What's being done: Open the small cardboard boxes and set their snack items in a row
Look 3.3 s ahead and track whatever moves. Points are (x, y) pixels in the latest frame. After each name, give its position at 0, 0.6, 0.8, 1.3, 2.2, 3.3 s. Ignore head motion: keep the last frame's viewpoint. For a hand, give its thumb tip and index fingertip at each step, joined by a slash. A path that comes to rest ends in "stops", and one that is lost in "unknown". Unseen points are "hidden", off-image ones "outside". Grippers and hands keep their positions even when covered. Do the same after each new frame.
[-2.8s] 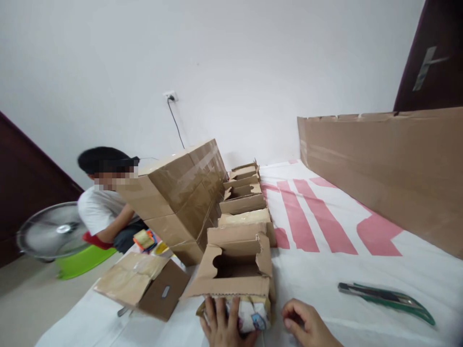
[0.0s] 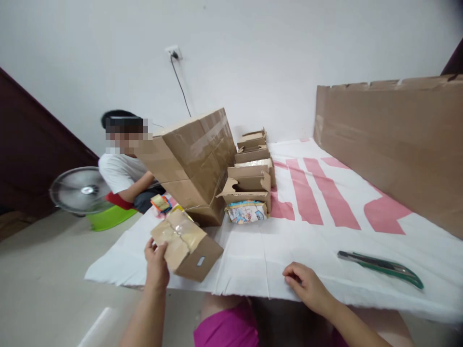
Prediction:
small taped cardboard box: (186, 246) (238, 259) (243, 260) (290, 250) (294, 250) (290, 249)
left hand: (164, 240)/(156, 235) (202, 243)/(200, 233) (211, 243)/(216, 230) (253, 267)/(248, 257) (284, 246)/(291, 227) (269, 278)/(258, 238)
right hand: (286, 276)/(286, 280) (286, 291)/(285, 275) (290, 307)/(287, 274) (331, 246)/(321, 235) (328, 259)/(319, 245) (331, 258)/(325, 246)

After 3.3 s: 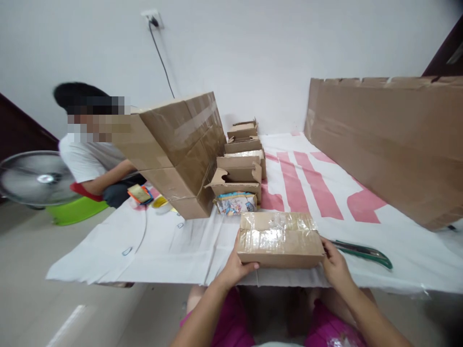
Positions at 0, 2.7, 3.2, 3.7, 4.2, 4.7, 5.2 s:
green utility knife: (362, 253) (331, 221) (314, 225) (324, 228) (363, 229) (346, 241) hidden
right hand: (317, 246)/(311, 235) (307, 228)/(294, 226) (290, 234)/(280, 229) (297, 236)/(286, 230) (344, 231)/(321, 231) (352, 244)/(336, 235) (304, 219)/(298, 202)

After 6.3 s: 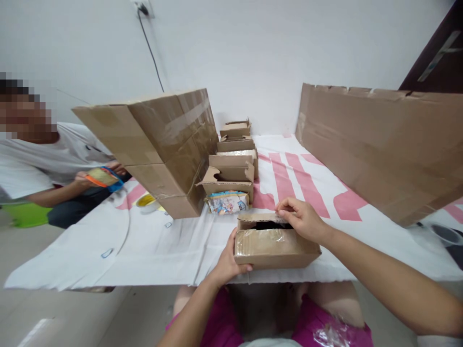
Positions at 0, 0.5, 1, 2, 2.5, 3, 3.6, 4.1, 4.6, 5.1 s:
left hand: (250, 269)/(239, 226) (250, 269)/(237, 227) (250, 268)/(238, 227) (250, 268)/(239, 226) (251, 267)/(239, 227) (251, 266)/(239, 227) (251, 268)/(238, 226) (251, 266)/(238, 226) (249, 265)/(235, 228) (251, 266)/(255, 259)
right hand: (281, 211)/(279, 214) (292, 242)/(289, 249) (309, 252)/(309, 257) (283, 237)/(282, 247) (282, 225)/(281, 230) (289, 217)/(294, 220) (319, 323)/(315, 331) (316, 342)/(311, 336) unknown

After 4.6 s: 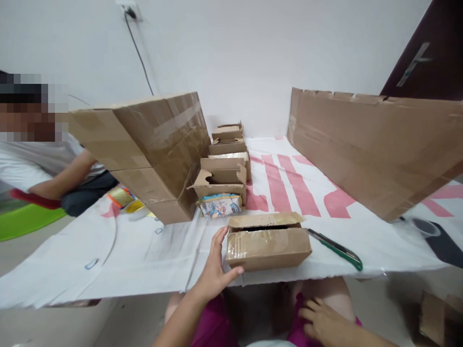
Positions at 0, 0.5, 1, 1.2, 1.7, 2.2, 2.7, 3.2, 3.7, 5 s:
small taped cardboard box: (268, 243) (269, 248) (267, 241) (267, 245) (270, 252) (270, 251) (246, 251) (206, 224) (213, 224) (213, 224)
green and white drink carton: hidden (267, 245) (267, 245) (263, 247) (258, 249) (257, 247) (262, 207) (279, 235) (280, 246) (279, 165)
left hand: (241, 266)/(227, 230) (242, 266)/(246, 260) (244, 275)/(260, 244) (242, 278)/(260, 251) (250, 287)/(257, 257) (238, 278)/(251, 259) (200, 265)/(216, 247) (183, 249)/(181, 230) (229, 272)/(235, 261) (262, 172)/(265, 161)

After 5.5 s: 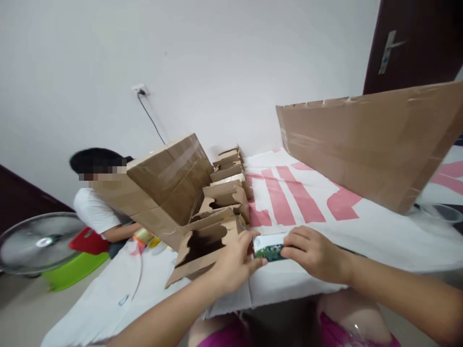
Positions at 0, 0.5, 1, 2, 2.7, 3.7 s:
small taped cardboard box: (206, 249) (206, 249) (206, 249) (210, 246) (210, 247) (216, 226)
green and white drink carton: (271, 248) (251, 293) (229, 277) (229, 279) (229, 278) (232, 258)
left hand: (263, 261)/(262, 240) (232, 305)/(237, 281) (216, 289)/(212, 275) (221, 289)/(213, 276) (221, 289)/(213, 276) (221, 265)/(214, 255)
right hand: (288, 253)/(282, 258) outside (306, 332)/(302, 340) (240, 243)/(243, 235) (242, 245)/(245, 237) (247, 244)/(250, 242)

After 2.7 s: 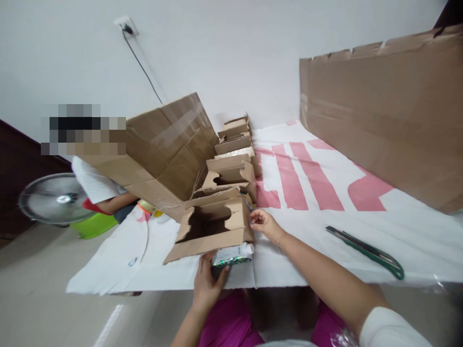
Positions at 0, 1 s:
small taped cardboard box: (213, 227) (220, 204)
green and white drink carton: (233, 255) (236, 235)
left hand: (224, 265)/(216, 252) (225, 241)/(218, 231)

